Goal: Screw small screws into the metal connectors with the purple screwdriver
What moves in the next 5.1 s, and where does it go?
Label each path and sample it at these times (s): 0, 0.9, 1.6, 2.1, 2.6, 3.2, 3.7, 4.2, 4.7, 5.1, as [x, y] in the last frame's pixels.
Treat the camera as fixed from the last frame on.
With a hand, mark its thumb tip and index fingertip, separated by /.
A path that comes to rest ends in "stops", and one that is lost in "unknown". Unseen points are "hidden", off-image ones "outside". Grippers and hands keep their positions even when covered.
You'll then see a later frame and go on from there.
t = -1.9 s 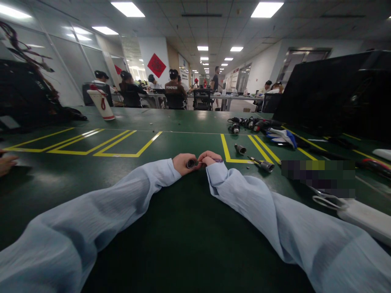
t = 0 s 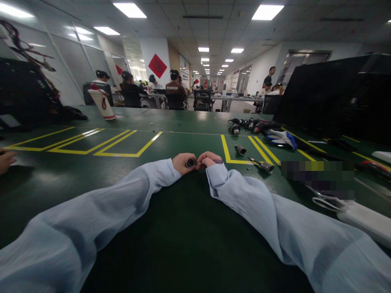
purple screwdriver: [211, 162] [210, 162] [202, 174] [200, 174] [196, 171] [214, 154] [202, 168] [211, 158] [209, 162] [207, 168]
right hand: [203, 161]/[198, 162] [204, 160]/[200, 161] [199, 179]/[201, 171] [198, 179]/[197, 172] [190, 166]/[192, 161] [205, 141]/[207, 158] [190, 164]/[196, 171] [202, 148]/[201, 161] [198, 153]/[200, 165] [196, 159]/[202, 172]

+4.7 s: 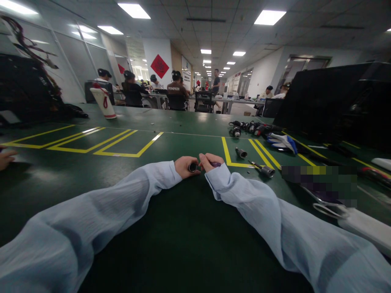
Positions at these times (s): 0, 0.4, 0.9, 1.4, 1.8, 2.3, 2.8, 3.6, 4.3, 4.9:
right hand: [199, 155]/[201, 168] [198, 162]/[203, 174] [200, 157]/[202, 171] [203, 155]/[202, 169] [203, 154]/[202, 168] [203, 153]/[202, 165] [205, 152]/[203, 165] stops

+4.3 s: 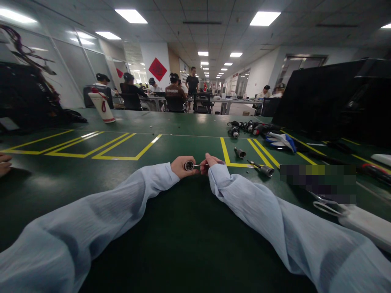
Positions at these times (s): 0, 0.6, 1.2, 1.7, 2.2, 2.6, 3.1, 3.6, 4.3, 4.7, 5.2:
round metal connector: [189, 166] [189, 167] [190, 169] [189, 170] [188, 168] [189, 169] [189, 168] [189, 169] [186, 196] [178, 205] [175, 204]
left hand: [200, 173]/[193, 169] [200, 174]/[194, 170] [200, 178]/[194, 173] [200, 178]/[195, 174] [200, 175]/[194, 173] [200, 180]/[193, 173] [200, 178]/[193, 173] [201, 178]/[193, 173] [197, 196]/[194, 199] [201, 240]/[194, 239] [200, 259]/[198, 233]
right hand: [204, 152]/[202, 163] [205, 154]/[202, 164] [204, 155]/[202, 164] [201, 154]/[201, 165] [204, 153]/[203, 164] [204, 153]/[203, 165] [207, 151]/[205, 163] [205, 152]/[204, 165] [216, 152]/[215, 159] [212, 152]/[212, 161] [202, 159]/[203, 159]

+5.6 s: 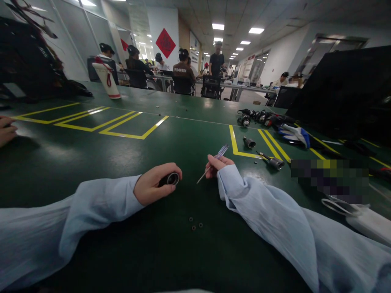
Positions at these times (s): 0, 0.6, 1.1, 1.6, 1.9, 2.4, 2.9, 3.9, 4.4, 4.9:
purple screwdriver: [213, 164] [204, 188] [211, 190] [207, 200] [204, 205] [210, 201] [208, 199] [210, 206] [206, 215] [203, 222]
round metal connector: [171, 179] [173, 181] [176, 177] [179, 181] [179, 183] [177, 186] [178, 186] [181, 185] [181, 187] [180, 188]
small screw: [191, 219] [191, 219] [182, 210] hidden hidden hidden hidden hidden hidden hidden
small screw: [201, 225] [201, 225] [201, 225] [201, 225] [201, 225] [201, 225] [201, 225] [183, 186] hidden hidden
left hand: [176, 184]/[181, 181] [179, 188]/[182, 175] [179, 186]/[185, 168] [181, 189]/[189, 173] [182, 187]/[188, 175] [180, 188]/[186, 180] [182, 189]/[188, 179] [184, 191]/[190, 174] [185, 190]/[190, 178] [185, 188]/[190, 180]
right hand: [205, 155]/[207, 166] [192, 188]/[198, 198] [196, 194]/[196, 200] [190, 198]/[186, 197] [187, 200]/[186, 199] [191, 198]/[191, 203] [194, 204]/[204, 214] [193, 203]/[190, 201] [189, 203]/[189, 202] [185, 209]/[188, 208]

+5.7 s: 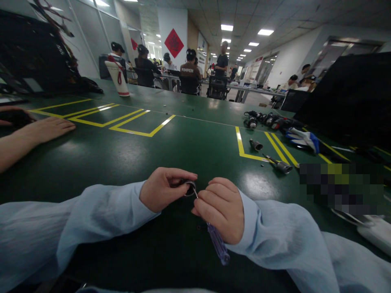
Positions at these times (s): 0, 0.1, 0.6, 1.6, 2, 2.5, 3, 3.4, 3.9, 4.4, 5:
purple screwdriver: [211, 228] [211, 228] [218, 199] [226, 180] [230, 181] [219, 215] [221, 189] [224, 192] [216, 216] [213, 228] [212, 230]
small screw: [198, 228] [198, 228] [198, 228] [193, 198] [194, 186] hidden hidden hidden hidden hidden hidden
right hand: [192, 216]/[199, 212] [192, 214]/[198, 213] [203, 201]/[209, 213] [217, 176]/[213, 184] [215, 180]/[211, 187] [201, 205]/[199, 204] [205, 187]/[201, 192] [206, 189]/[202, 193] [198, 201]/[198, 205] [195, 208]/[198, 211] [194, 209]/[199, 213]

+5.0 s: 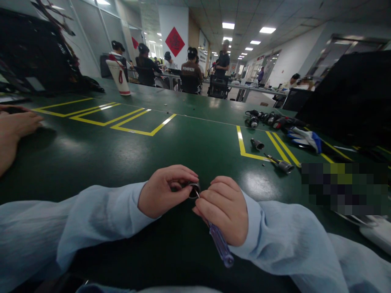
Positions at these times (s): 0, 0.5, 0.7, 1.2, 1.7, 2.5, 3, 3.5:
purple screwdriver: [213, 230] [214, 228] [218, 214] [223, 145] [225, 144] [225, 143] [223, 146] [223, 149]
round metal connector: [193, 190] [191, 187] [186, 163] [179, 127] [190, 137] [202, 148] stops
left hand: [193, 189]/[201, 184] [191, 184]/[196, 182] [187, 163]/[189, 158] [179, 127]/[179, 125] [190, 134]/[195, 130] [209, 158]/[206, 145] [209, 156]/[203, 151] [205, 153]/[204, 153]
right hand: [195, 208]/[200, 213] [195, 210]/[198, 212] [201, 198]/[199, 197] [213, 140]/[212, 145] [217, 139]/[217, 143] [220, 139]/[219, 142] [222, 135]/[218, 145] [219, 146]/[216, 147]

